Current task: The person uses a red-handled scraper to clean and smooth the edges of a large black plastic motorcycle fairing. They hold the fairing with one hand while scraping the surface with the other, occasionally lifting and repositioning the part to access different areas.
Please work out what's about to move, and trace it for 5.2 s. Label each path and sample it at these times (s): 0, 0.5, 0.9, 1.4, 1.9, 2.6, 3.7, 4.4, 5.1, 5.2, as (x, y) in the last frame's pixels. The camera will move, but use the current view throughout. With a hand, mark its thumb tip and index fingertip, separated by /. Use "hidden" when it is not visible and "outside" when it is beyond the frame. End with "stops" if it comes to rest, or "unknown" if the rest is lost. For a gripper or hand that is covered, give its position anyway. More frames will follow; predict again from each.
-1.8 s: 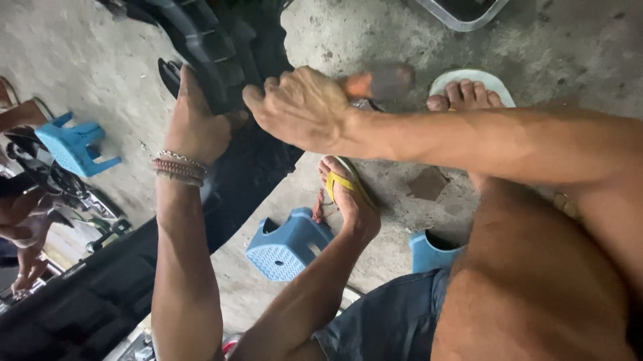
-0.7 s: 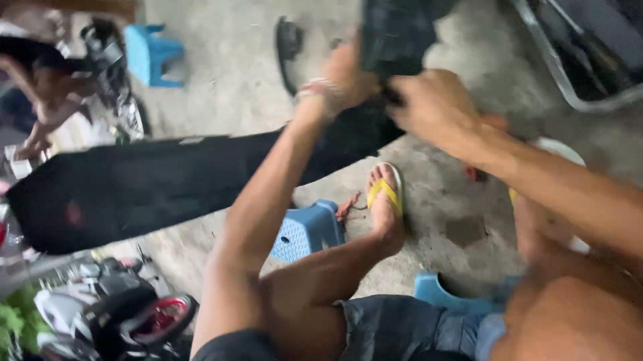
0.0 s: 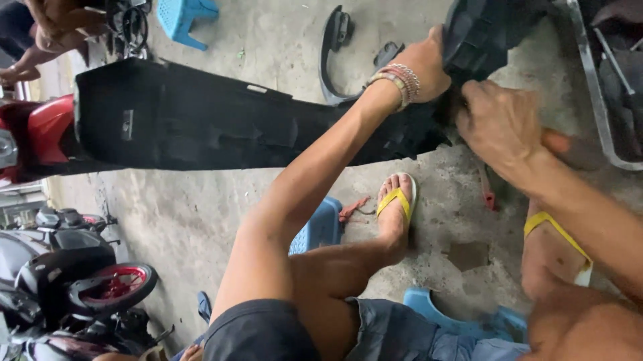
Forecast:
large black plastic motorcycle fairing: (414, 125) (406, 133) (421, 126) (425, 126) (449, 115) (431, 114) (427, 116) stops
orange-handled screwdriver: (556, 142) (484, 183) (528, 169) (548, 171) (568, 173) (564, 146) hidden (548, 161) (543, 154) (542, 153)
small dirty reddish rag: (457, 103) (460, 125) (528, 94) (509, 96) (565, 82) (500, 66) (491, 70) (476, 90) (482, 82) (480, 81)
left hand: (442, 78)/(444, 47) (436, 87)/(439, 50) (429, 99)/(426, 36) (436, 100)/(435, 37) (469, 84)/(471, 55) (452, 71)/(453, 49) (450, 70)/(447, 54) (454, 85)/(442, 46) stops
right hand: (463, 107)/(476, 111) (460, 102)/(470, 120) (540, 89)/(529, 91) (501, 99)/(499, 94) (560, 84)/(555, 86) (497, 77)/(501, 70) (490, 86)/(489, 75) (468, 104)/(478, 91) (471, 90)/(485, 78) (467, 90)/(485, 73)

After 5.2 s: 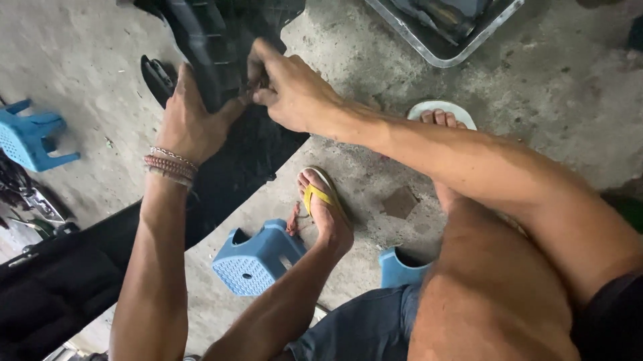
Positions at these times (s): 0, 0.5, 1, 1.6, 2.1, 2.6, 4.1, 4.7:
large black plastic motorcycle fairing: (246, 145) (247, 152) (243, 149) (251, 144) (256, 139) (253, 144) (256, 139) (259, 138)
orange-handled screwdriver: (361, 109) (356, 105) (350, 93) (359, 58) (376, 76) (348, 66) (359, 49) (349, 0)
small dirty reddish rag: (256, 86) (249, 100) (253, 97) (257, 94) (259, 66) (243, 70) (243, 56) (243, 52)
left hand: (245, 100)/(204, 73) (234, 94)/(212, 70) stops
right hand: (254, 101)/(253, 78) (281, 105)/(254, 87) (280, 110)/(250, 91) (265, 108)/(268, 100) (267, 78)/(270, 73) (259, 68)/(253, 57) (252, 53)/(255, 49) (249, 56)/(260, 52)

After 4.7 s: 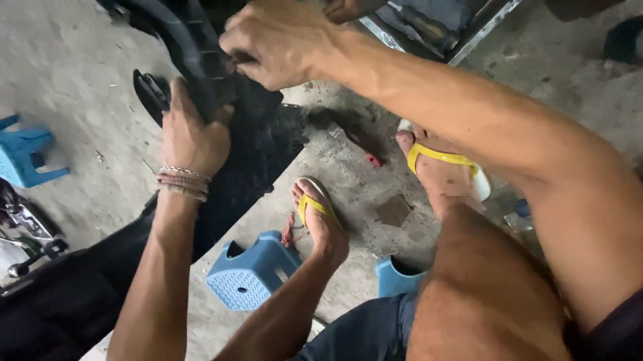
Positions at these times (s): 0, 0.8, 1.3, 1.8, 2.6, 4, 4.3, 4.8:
orange-handled screwdriver: (340, 10) (352, 31) (398, 23) (403, 24) (363, 46) (344, 107) (350, 95) (365, 66)
small dirty reddish rag: (236, 61) (236, 31) (254, 25) (265, 7) (245, 58) (268, 53) (311, 73) (278, 52)
right hand: (241, 65)/(253, 61) (242, 23)/(245, 10) (257, 33)/(274, 39) (251, 34)/(252, 26) (253, 67)/(242, 49) (266, 55)/(281, 54) (307, 81)/(298, 66) (271, 63)/(259, 59)

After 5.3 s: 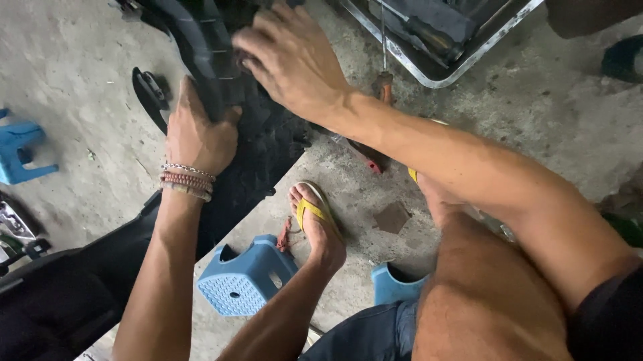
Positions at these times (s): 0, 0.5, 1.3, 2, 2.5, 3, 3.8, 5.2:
small dirty reddish rag: (244, 58) (249, 70) (291, 18) (260, 63) (258, 108) (228, 34) (242, 68) (250, 85)
right hand: (248, 56)/(246, 45) (252, 85)/(253, 71) (279, 11)/outside (249, 77)/(248, 68) (261, 115)/(235, 90) (224, 45)/(221, 37) (251, 88)/(249, 76) (251, 98)/(248, 86)

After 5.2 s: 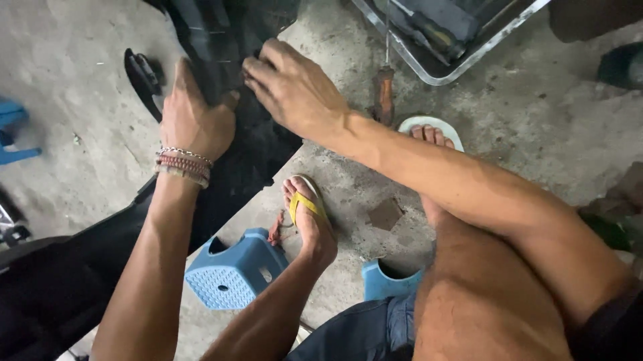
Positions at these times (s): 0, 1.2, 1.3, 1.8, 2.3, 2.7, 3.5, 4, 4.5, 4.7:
large black plastic motorcycle fairing: (255, 136) (266, 139) (268, 143) (262, 142) (250, 142) (246, 147) (256, 141) (247, 140) stops
small dirty reddish rag: (249, 72) (278, 90) (286, 100) (268, 38) (274, 131) (267, 123) (279, 63) (277, 92) (318, 148) (352, 126)
left hand: (230, 96)/(201, 75) (247, 100)/(209, 65) (248, 101)/(211, 62) (239, 101)/(208, 76) (236, 98)/(206, 77) (237, 98)/(194, 64) (235, 96)/(205, 75) (236, 95)/(213, 70) (187, 72)/(211, 63) (216, 68)/(208, 57)
right hand: (250, 86)/(247, 74) (265, 110)/(277, 107) (277, 119)/(288, 113) (250, 42)/(255, 30) (280, 159)/(271, 146) (292, 158)/(286, 152) (281, 72)/(272, 68) (270, 103)/(266, 104) (310, 159)/(304, 155) (346, 133)/(338, 128)

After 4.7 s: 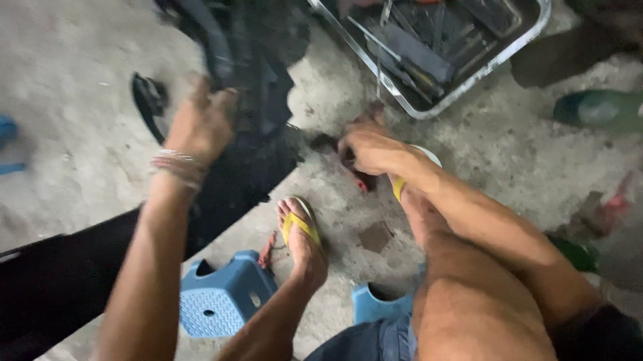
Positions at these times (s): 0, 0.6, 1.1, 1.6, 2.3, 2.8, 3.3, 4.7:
large black plastic motorcycle fairing: (253, 155) (276, 153) (240, 138) (196, 212) (110, 265) (131, 231) (175, 222) (186, 225)
small dirty reddish rag: (348, 152) (365, 150) stops
red-handled brush: (350, 172) (350, 172) (350, 172) (350, 172) (350, 172) (338, 170) (358, 157) (242, 176)
left hand: (232, 94)/(223, 84) (266, 112)/(227, 80) outside outside outside (34, 226)/(45, 230) (61, 196)/(58, 203) (118, 216)/(136, 219)
right hand: (345, 157)/(337, 152) (279, 130)/(303, 67) (235, 72)/(267, 54) (230, 72)/(243, 59) (195, 134)/(181, 115) (335, 168)/(347, 178) (351, 143)/(350, 141) (189, 199)/(192, 150)

